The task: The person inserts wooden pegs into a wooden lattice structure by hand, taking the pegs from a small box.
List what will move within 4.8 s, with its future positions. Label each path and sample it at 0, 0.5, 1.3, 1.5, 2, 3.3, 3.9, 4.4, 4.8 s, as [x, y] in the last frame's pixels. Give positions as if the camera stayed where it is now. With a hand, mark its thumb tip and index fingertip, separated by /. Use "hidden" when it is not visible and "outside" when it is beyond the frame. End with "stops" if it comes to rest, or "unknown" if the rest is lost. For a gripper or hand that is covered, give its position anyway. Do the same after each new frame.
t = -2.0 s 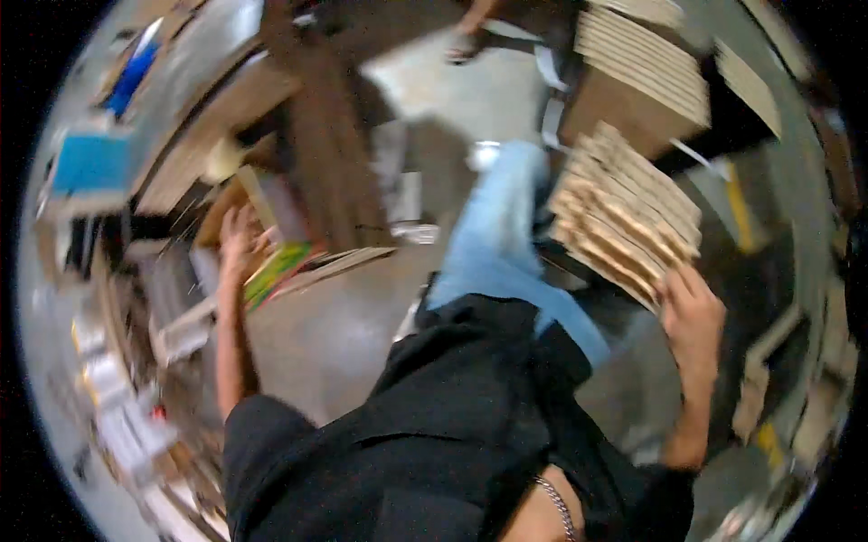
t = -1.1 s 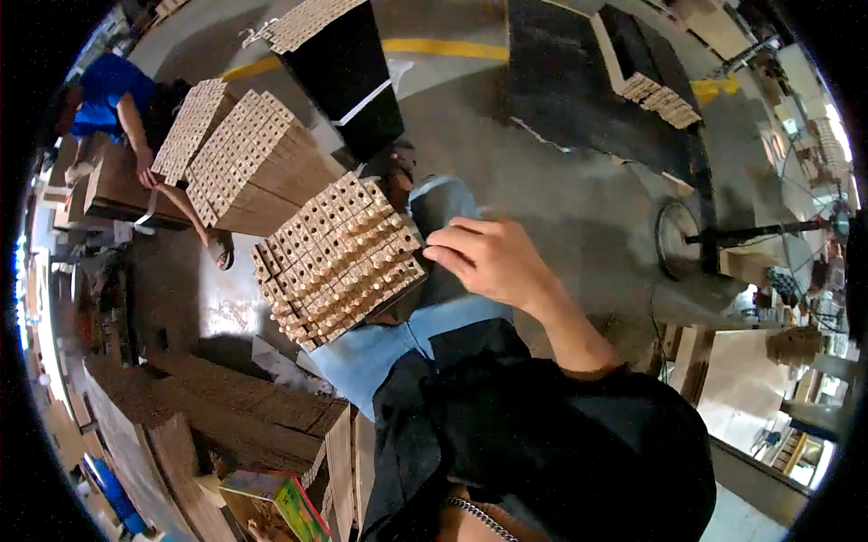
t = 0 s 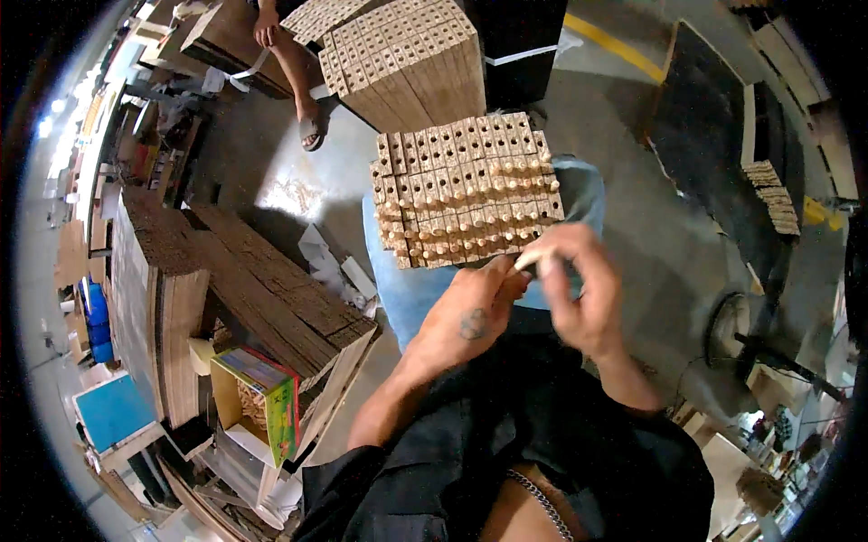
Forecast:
small wooden peg: [522, 263] [553, 212] [545, 205] [547, 205] hidden hidden hidden hidden hidden
small wooden peg: hidden [485, 276] [485, 270] [491, 265] [535, 301] hidden hidden hidden hidden
small wooden peg: hidden hidden hidden hidden hidden [523, 294] [530, 263] [544, 227] [539, 228]
left hand: [515, 286]/[512, 280] [494, 286]/[488, 307] [493, 280]/[486, 304] [500, 275]/[494, 299] [546, 310]/[544, 327] [515, 252]/[519, 243] [521, 266]/[522, 276] [489, 259]/[494, 278] [491, 259]/[503, 277]
right hand: [540, 260]/[541, 249] [557, 216]/[555, 202] [586, 235]/[545, 201] [584, 243]/[545, 204] [548, 297]/[539, 274] [522, 307]/[525, 273] [548, 262]/[536, 249] [555, 238]/[550, 231] [553, 247]/[543, 230]

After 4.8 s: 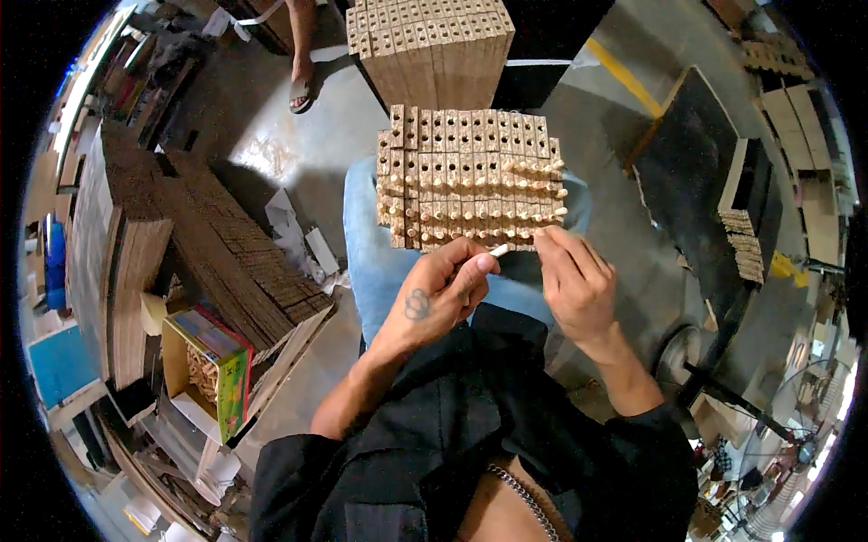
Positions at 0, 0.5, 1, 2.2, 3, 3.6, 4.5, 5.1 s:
small wooden peg: [498, 251] [538, 284] [552, 234] [497, 164] hidden hidden hidden hidden
left hand: [491, 254]/[495, 274] [526, 280]/[524, 308] [504, 264]/[513, 287] [425, 209]/[465, 206] [397, 191]/[452, 185] [383, 179]/[446, 173] [409, 233]/[430, 215] [394, 198]/[425, 175]
right hand: [546, 253]/[542, 235] [536, 296]/[536, 278] [564, 234]/[569, 228] [514, 162]/[522, 158] [503, 161]/[515, 152] [475, 204]/[472, 179] [492, 152]/[501, 146] [483, 172]/[491, 160]

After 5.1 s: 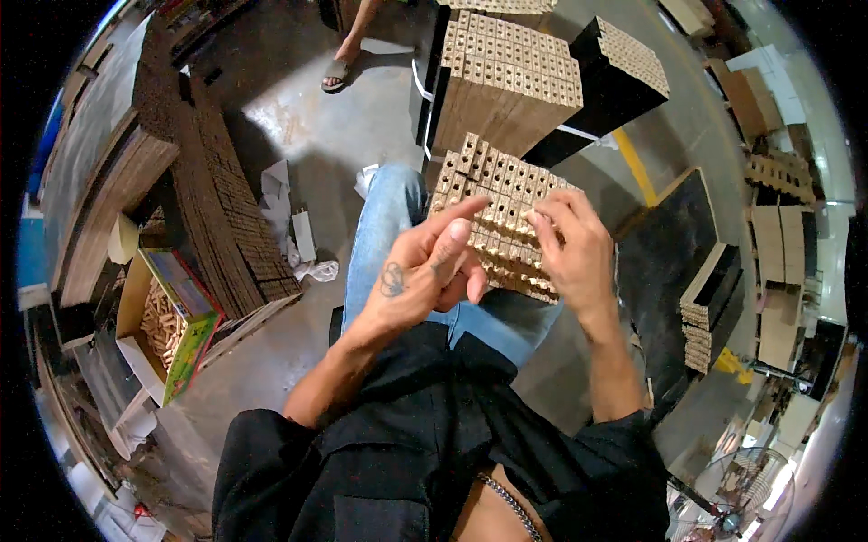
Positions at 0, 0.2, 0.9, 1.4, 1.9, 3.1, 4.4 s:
left hand: [467, 220]/[484, 207] [481, 225]/[493, 210] [390, 250]/[412, 225] [397, 221]/[438, 203] [457, 229]/[499, 206] [360, 203]/[439, 190] [262, 265]/[303, 248]
right hand: [533, 223]/[542, 215] [484, 281]/[487, 260] [522, 209]/[531, 207] [526, 212]/[532, 209] [482, 259]/[479, 247] [487, 229]/[487, 207] [515, 194]/[524, 195]

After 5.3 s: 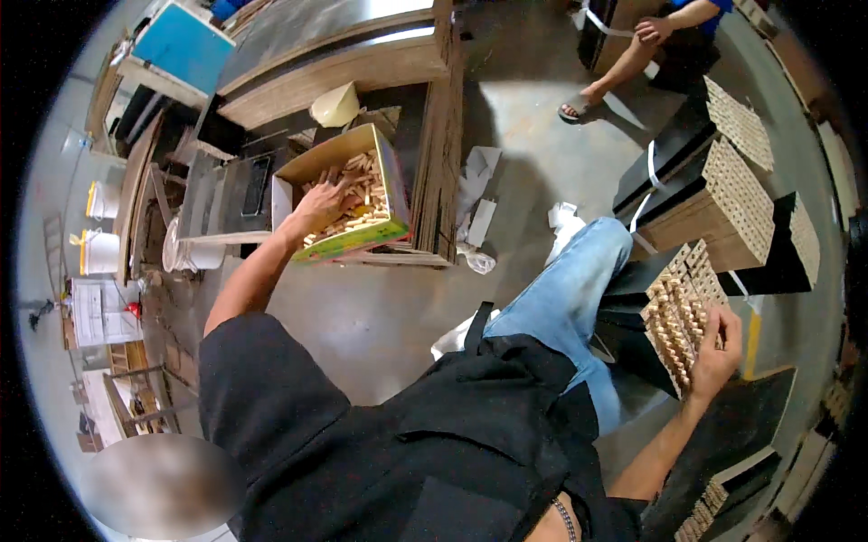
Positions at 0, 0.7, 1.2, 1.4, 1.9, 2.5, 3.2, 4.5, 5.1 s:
handful of wooden pegs: hidden [321, 178] [342, 161] [596, 222] [673, 287] [641, 259] [651, 296] [638, 272] [636, 270]
left hand: [354, 204]/[356, 178] [332, 172]/[335, 165] [334, 113]/[349, 122] [604, 164]/[610, 182] [684, 234]/[689, 259] [652, 207]/[663, 229] [687, 262]/[689, 299] [660, 226]/[674, 257] [650, 226]/[661, 254]
right hand: [715, 313]/[716, 310] [716, 378]/[715, 373] [733, 386]/[732, 377] [698, 349]/[706, 336] [698, 313]/[705, 307] [692, 295]/[696, 298] [687, 297]/[693, 282] [683, 284]/[691, 281] [708, 280]/[712, 277]

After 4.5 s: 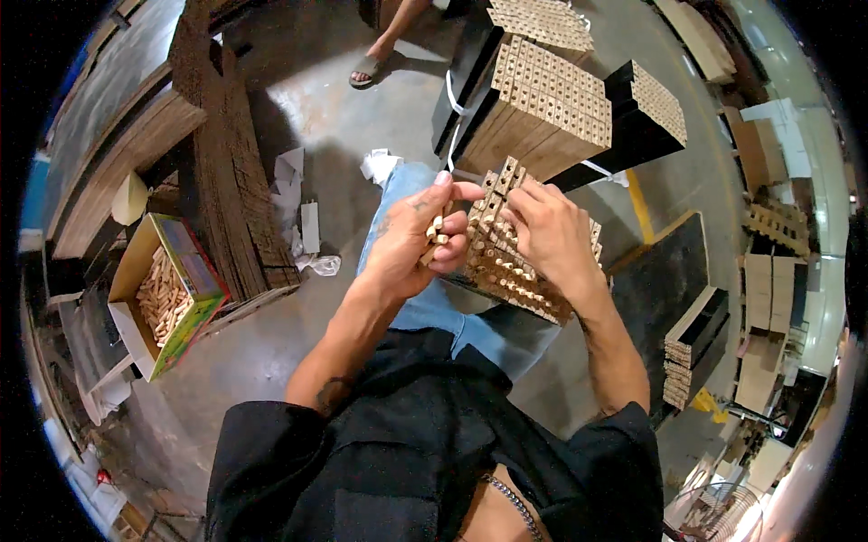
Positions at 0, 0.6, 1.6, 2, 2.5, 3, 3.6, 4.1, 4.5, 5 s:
handful of wooden pegs: [435, 233] [435, 230] [442, 229] [449, 255] [405, 235] [404, 234] [437, 236] [425, 241] [401, 252] [441, 244]
small wooden peg: hidden hidden hidden [461, 227] [487, 198] [492, 183] hidden hidden hidden hidden
small wooden peg: hidden hidden hidden hidden hidden hidden [439, 231] [496, 173] [491, 180] hidden
left hand: [439, 173]/[475, 195] [430, 177]/[459, 199] [433, 177]/[465, 201] [450, 191]/[480, 223] [399, 179]/[442, 191] [396, 177]/[438, 192] [429, 175]/[468, 194] [418, 175]/[459, 195] [399, 175]/[428, 172] [438, 184]/[458, 176]
right hand: [505, 214]/[514, 207] [527, 203]/[533, 197] [462, 234]/[458, 198] [472, 229]/[468, 217] [503, 190]/[501, 180] [500, 187]/[506, 181] [443, 238]/[447, 222] [509, 165]/[513, 164] [495, 176]/[505, 173] [454, 232]/[457, 213]

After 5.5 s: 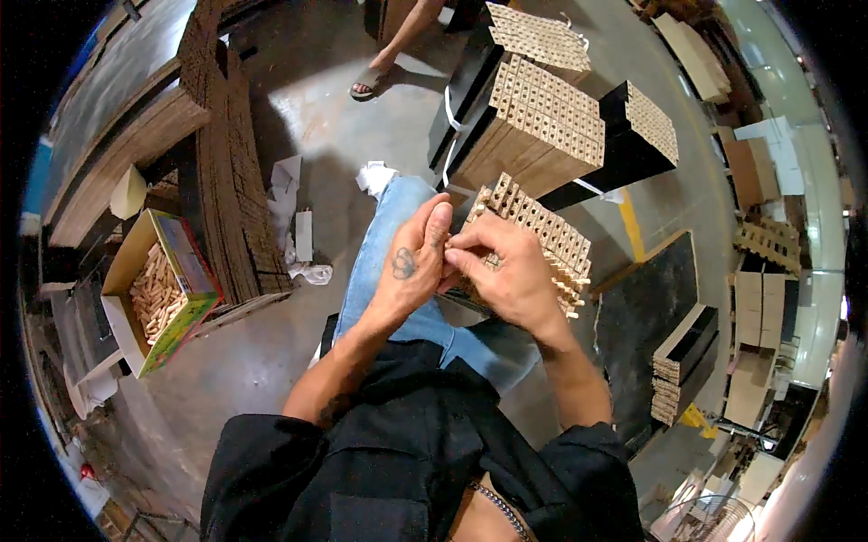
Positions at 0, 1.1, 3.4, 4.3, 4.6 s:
handful of wooden pegs: [445, 266] hidden [413, 271] [426, 261] [415, 256]
left hand: [448, 205]/[448, 200] [426, 185]/[457, 191] [400, 185]/[461, 204] [397, 188]/[454, 207] [390, 186]/[446, 198]
right hand: [450, 255]/[455, 244] [500, 202]/[507, 189] [522, 181]/[522, 175] [478, 251]/[474, 238] [522, 197]/[523, 191]

